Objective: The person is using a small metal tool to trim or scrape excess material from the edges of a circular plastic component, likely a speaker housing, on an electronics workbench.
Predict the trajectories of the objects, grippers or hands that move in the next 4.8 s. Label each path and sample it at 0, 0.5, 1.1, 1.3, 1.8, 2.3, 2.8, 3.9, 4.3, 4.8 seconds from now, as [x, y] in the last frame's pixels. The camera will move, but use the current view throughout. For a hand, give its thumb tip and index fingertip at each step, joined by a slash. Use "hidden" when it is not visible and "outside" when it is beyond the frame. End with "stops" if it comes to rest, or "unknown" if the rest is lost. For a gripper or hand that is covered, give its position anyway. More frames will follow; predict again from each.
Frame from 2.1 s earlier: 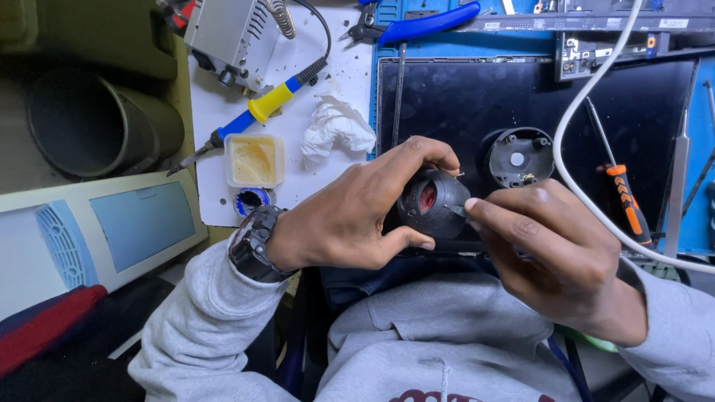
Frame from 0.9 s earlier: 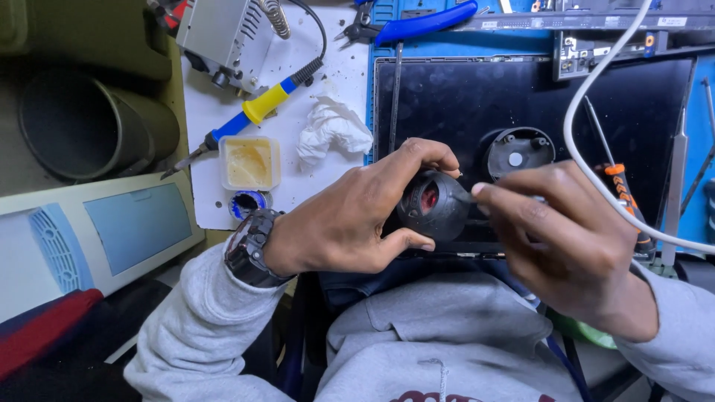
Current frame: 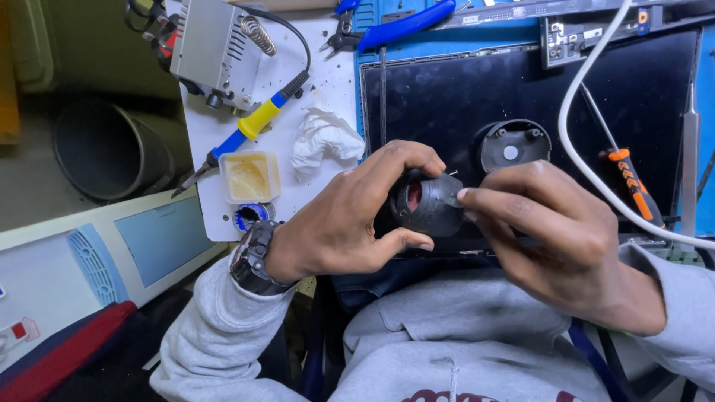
silver metal craft knife: [523, 208] [524, 197] [524, 200] [520, 208] [515, 210] [521, 203] [521, 205] [537, 183] [527, 206] [526, 211]
right hand: [475, 207]/[463, 197] [479, 193]/[466, 182] [478, 199]/[465, 190] [482, 209]/[462, 198] [485, 212]/[459, 208] [490, 204]/[462, 199] [487, 205]/[463, 201] [505, 184]/[479, 177] [505, 205]/[469, 201] [506, 218]/[468, 204]

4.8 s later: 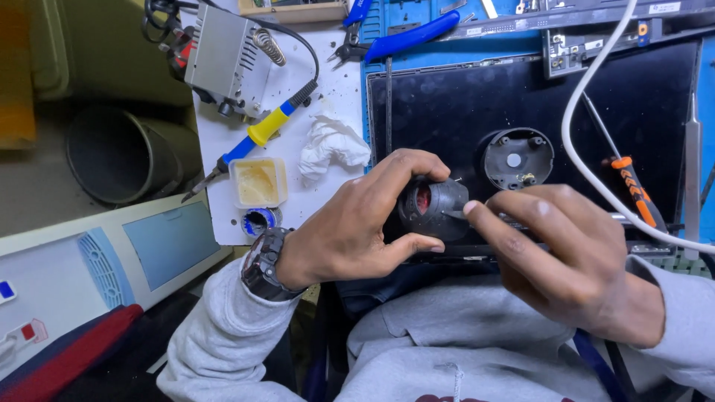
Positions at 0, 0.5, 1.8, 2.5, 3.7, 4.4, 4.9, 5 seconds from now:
silver metal craft knife: [530, 217] [536, 210] [552, 170] [534, 181] [547, 204] [556, 233] [540, 237] [556, 210]
left hand: [447, 246]/[444, 176] [446, 248]/[442, 177] [452, 251]/[449, 175] [451, 249]/[448, 173] [454, 252]/[448, 174] [457, 250]/[449, 176] [457, 259]/[448, 174] [455, 263]/[448, 178]
right hand: [510, 223]/[472, 209] [513, 211]/[469, 200] [528, 176]/[479, 177] [503, 193]/[475, 190] [520, 216]/[475, 207] [496, 236]/[476, 226] [488, 245]/[468, 229] [525, 211]/[493, 201]

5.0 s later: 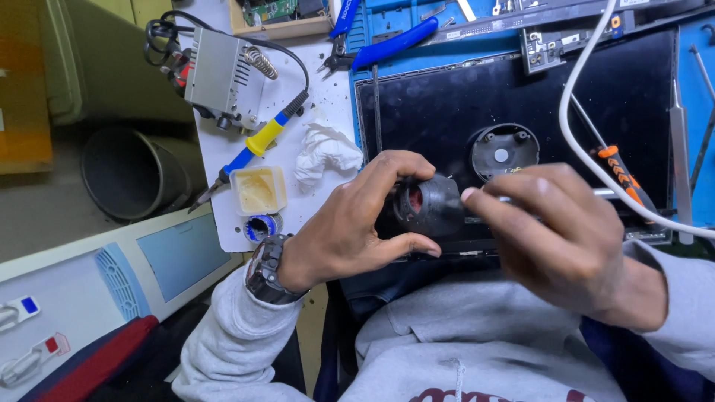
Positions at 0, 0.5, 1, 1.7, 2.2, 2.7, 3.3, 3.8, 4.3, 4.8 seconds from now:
silver metal craft knife: [531, 198] [515, 187] [514, 202] [513, 196] [513, 200] [514, 188] [517, 187] [512, 210] [511, 210] [516, 194]
left hand: [442, 256]/[430, 174] [436, 249]/[424, 179] [433, 248]/[419, 181] stops
right hand: [502, 201]/[472, 193] [478, 182]/[459, 181] [486, 207]/[458, 200] [483, 193]/[460, 189] [480, 195]/[456, 193] [480, 185]/[461, 179] [485, 181]/[459, 176] [488, 208]/[453, 203] [491, 205]/[451, 201] [482, 188]/[458, 183]

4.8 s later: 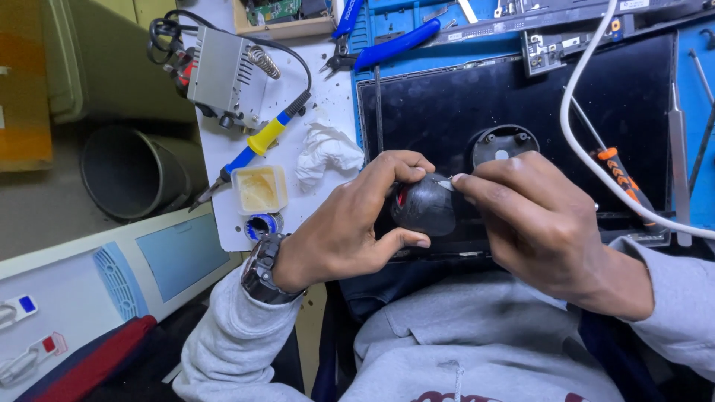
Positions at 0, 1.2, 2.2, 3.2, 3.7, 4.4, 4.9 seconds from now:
left hand: [431, 244]/[418, 183] [430, 244]/[416, 186] [429, 241]/[420, 186] [433, 241]/[424, 184] [442, 242]/[434, 170] stops
right hand: [483, 187]/[459, 182] [478, 189]/[463, 183] [494, 195]/[470, 190] [498, 194]/[469, 188] [483, 182]/[463, 176] [488, 190]/[459, 187] [481, 187]/[463, 183]

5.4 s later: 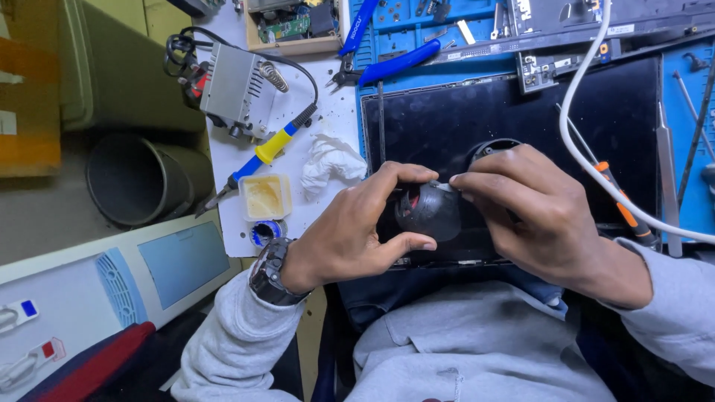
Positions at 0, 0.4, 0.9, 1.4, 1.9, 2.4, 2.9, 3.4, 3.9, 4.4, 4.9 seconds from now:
silver metal craft knife: [514, 191] [505, 210] [511, 204] [508, 193] [520, 207] [519, 188] [515, 228] [520, 210] [523, 199] [524, 175] [524, 212]
left hand: [437, 248]/[431, 176] [436, 248]/[431, 177] [435, 248]/[431, 176] [438, 248]/[429, 177] [440, 247]/[428, 180] [442, 254]/[429, 181] [442, 250]/[429, 181] [441, 251]/[429, 180] [442, 252]/[427, 181] [441, 254]/[428, 181] [439, 253]/[446, 174]
right hand: [477, 188]/[457, 181] [482, 214]/[452, 210] [487, 202]/[457, 203] [495, 196]/[456, 192] [495, 204]/[458, 198] [487, 186]/[463, 181] [486, 242]/[451, 223] [499, 215]/[459, 201] [500, 196]/[460, 189] [497, 176]/[462, 176] [493, 229]/[457, 211]

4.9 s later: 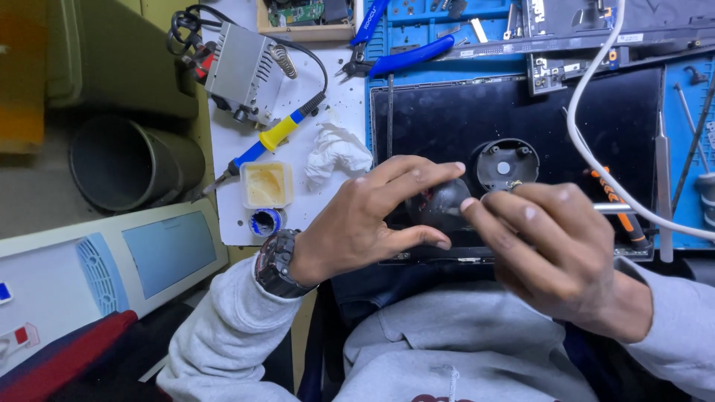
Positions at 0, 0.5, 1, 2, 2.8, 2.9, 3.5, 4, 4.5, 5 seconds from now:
silver metal craft knife: [538, 209] [543, 179] [544, 196] [544, 187] [539, 191] [543, 200] [540, 200] [527, 222] [528, 184] [543, 193]
left hand: [447, 248]/[460, 169] [443, 240]/[454, 169] [442, 241]/[449, 169] [441, 239]/[452, 171] [442, 237]/[452, 171] [441, 236]/[453, 171] [441, 234]/[453, 171] [441, 232]/[453, 173] [444, 242]/[449, 171] [444, 243]/[446, 169]
right hand: [507, 224]/[470, 206] [515, 183]/[475, 180] [520, 209]/[476, 193] [519, 195]/[475, 182] [519, 202]/[472, 188] [513, 212]/[472, 197] [508, 213]/[471, 194] [489, 229]/[462, 219] [503, 181]/[473, 182] [522, 196]/[481, 189]

